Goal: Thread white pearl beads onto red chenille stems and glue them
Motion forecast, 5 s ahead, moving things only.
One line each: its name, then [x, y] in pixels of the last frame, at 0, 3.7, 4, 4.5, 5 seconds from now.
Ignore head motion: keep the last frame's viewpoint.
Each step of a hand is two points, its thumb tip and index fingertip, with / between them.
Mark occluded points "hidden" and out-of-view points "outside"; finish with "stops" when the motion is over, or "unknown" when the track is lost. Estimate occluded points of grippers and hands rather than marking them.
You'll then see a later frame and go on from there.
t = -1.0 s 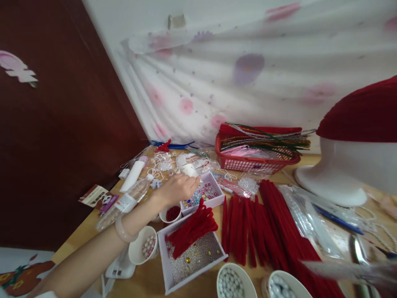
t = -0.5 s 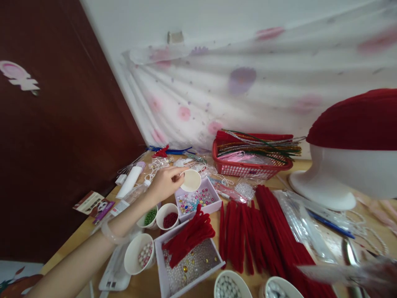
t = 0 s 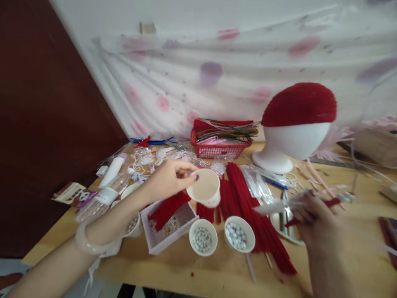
empty white paper cup: [204, 187] [223, 268] stops
paper cup of small pearl beads: [203, 238] [203, 238] [200, 237] [200, 236] [188, 240]
small clear plastic bag of beads: [278, 206] outside [295, 285] [286, 275] [282, 260]
red chenille stems tipped with pearls: [313, 212] outside outside [333, 292] [324, 275]
right hand: [296, 193]/[311, 208] [377, 292]/outside [337, 273]/[340, 283] [324, 264]/[335, 278] [313, 244]/[329, 262]

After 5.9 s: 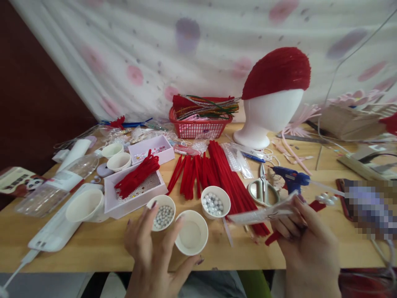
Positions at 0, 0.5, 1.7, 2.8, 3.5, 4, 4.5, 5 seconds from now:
empty white paper cup: [190, 233] [192, 224] [187, 228] stops
small clear plastic bag of beads: [259, 215] [231, 229] [239, 244] [218, 261] outside [252, 284] outside [276, 272]
red chenille stems tipped with pearls: [297, 221] [249, 215] [281, 264] [299, 274] [299, 274] hidden hidden hidden
left hand: [190, 243]/[183, 221] [196, 226]/[175, 201] [230, 259]/[224, 228] [226, 268]/[221, 233] [218, 255]/[219, 235] [233, 283]/[260, 290] [251, 295]/[269, 295] [262, 259]/[267, 277]
right hand: [290, 196]/[300, 215] [237, 194]/[242, 204] [254, 228]/[257, 231] [232, 251]/[218, 246] [233, 270]/[221, 272] [263, 261]/[247, 254] outside/[267, 259] [279, 281]/[295, 278]

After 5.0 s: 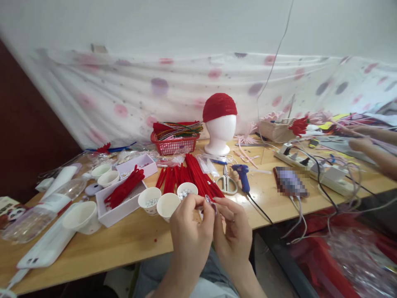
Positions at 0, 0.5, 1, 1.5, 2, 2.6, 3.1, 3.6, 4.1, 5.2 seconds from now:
small clear plastic bag of beads: [211, 204] [216, 190] [218, 197] [218, 196] [219, 197] [221, 190] [226, 193] [223, 197] [233, 196] [226, 203]
left hand: [204, 200]/[208, 209] [202, 183]/[205, 187] [199, 193]/[201, 198] [211, 195]/[214, 198] [216, 183]/[216, 191] [209, 171]/[211, 181] [221, 182]/[224, 191] [220, 183]/[223, 188] [218, 199]/[219, 196] [201, 216]/[212, 212]
right hand: [215, 211]/[215, 200] [217, 205]/[216, 205] [210, 202]/[207, 206] [212, 203]/[210, 209] [221, 192]/[213, 197] [220, 194]/[215, 201] [224, 196]/[217, 197] [228, 194]/[220, 187] [238, 196]/[240, 187] [231, 196]/[233, 189]

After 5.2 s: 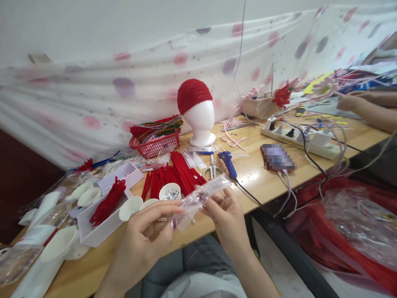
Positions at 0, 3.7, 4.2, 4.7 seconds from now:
small clear plastic bag of beads: [198, 200] [207, 187] [189, 177] [173, 180]
right hand: [202, 193]/[208, 183] [198, 174]/[203, 169] [178, 163]/[195, 154] [169, 160]/[179, 158]

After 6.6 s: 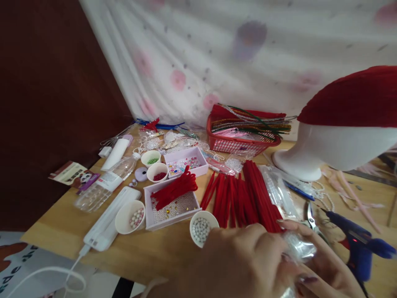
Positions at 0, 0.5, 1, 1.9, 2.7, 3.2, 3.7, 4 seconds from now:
small clear plastic bag of beads: [294, 257] [352, 294] [278, 211] stops
red chenille stems tipped with pearls: [312, 279] [312, 279] [312, 279] [302, 255] [330, 297] [345, 295] [270, 274] [275, 277]
small pearl bead: hidden hidden hidden hidden hidden hidden [226, 249] [234, 253]
left hand: [278, 246]/[274, 241] [182, 200]/[183, 200] unknown

